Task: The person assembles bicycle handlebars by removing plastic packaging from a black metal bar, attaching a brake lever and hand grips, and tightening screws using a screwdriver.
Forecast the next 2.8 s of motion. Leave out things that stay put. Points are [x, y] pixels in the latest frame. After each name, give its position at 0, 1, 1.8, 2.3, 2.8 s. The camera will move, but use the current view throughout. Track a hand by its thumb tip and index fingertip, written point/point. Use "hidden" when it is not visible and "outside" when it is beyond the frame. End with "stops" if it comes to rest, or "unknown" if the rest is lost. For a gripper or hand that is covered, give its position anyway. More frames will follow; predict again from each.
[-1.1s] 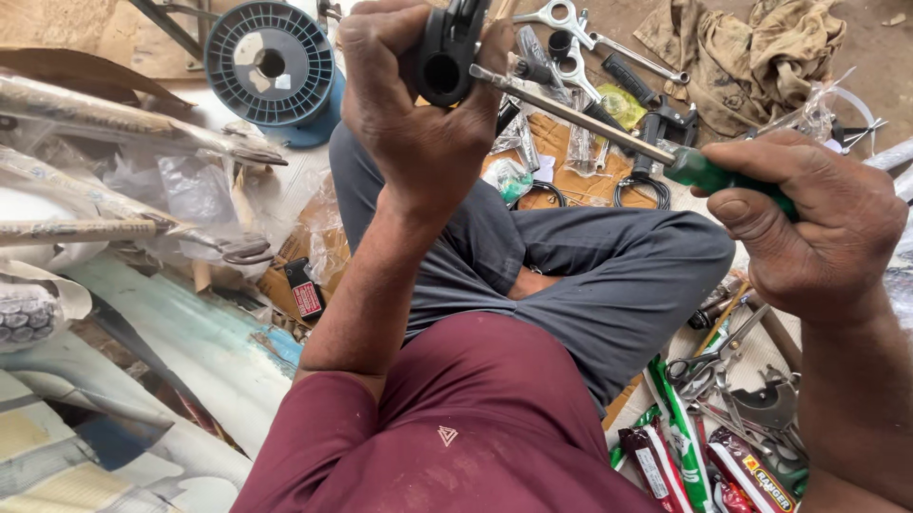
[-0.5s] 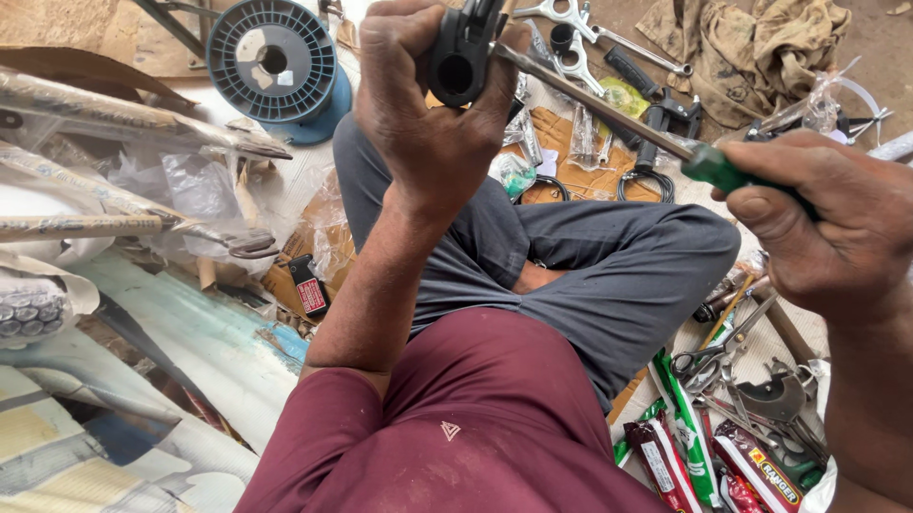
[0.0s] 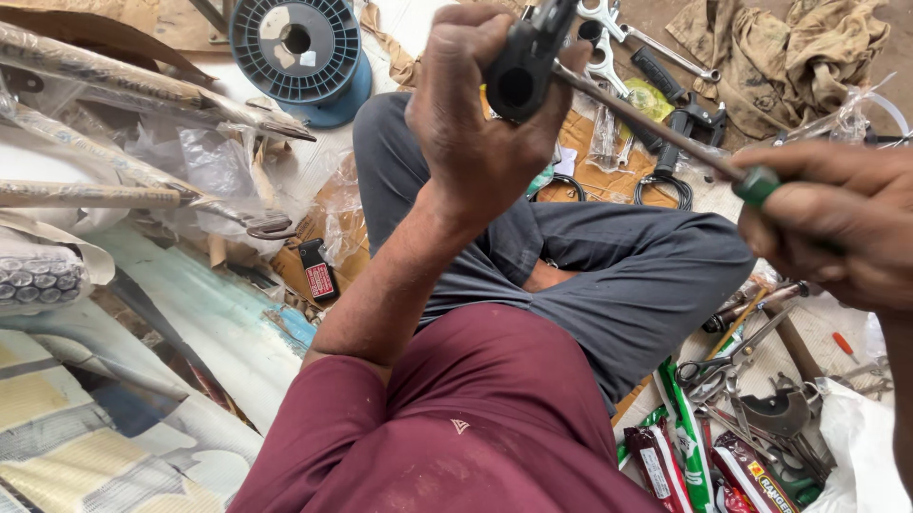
black metal handlebar with brake lever: [521, 77] [542, 82] [583, 110] [572, 119] [564, 127]
green-handled screwdriver: [722, 168] [761, 153] hidden hidden hidden
left hand: [584, 60]/[513, 40] [602, 80]/[529, 44] [544, 108]/[540, 52] unknown
right hand: [765, 205]/[735, 165] [786, 189]/[805, 154] [718, 294]/[733, 282] [603, 180]/[637, 157] [541, 157]/[536, 157]

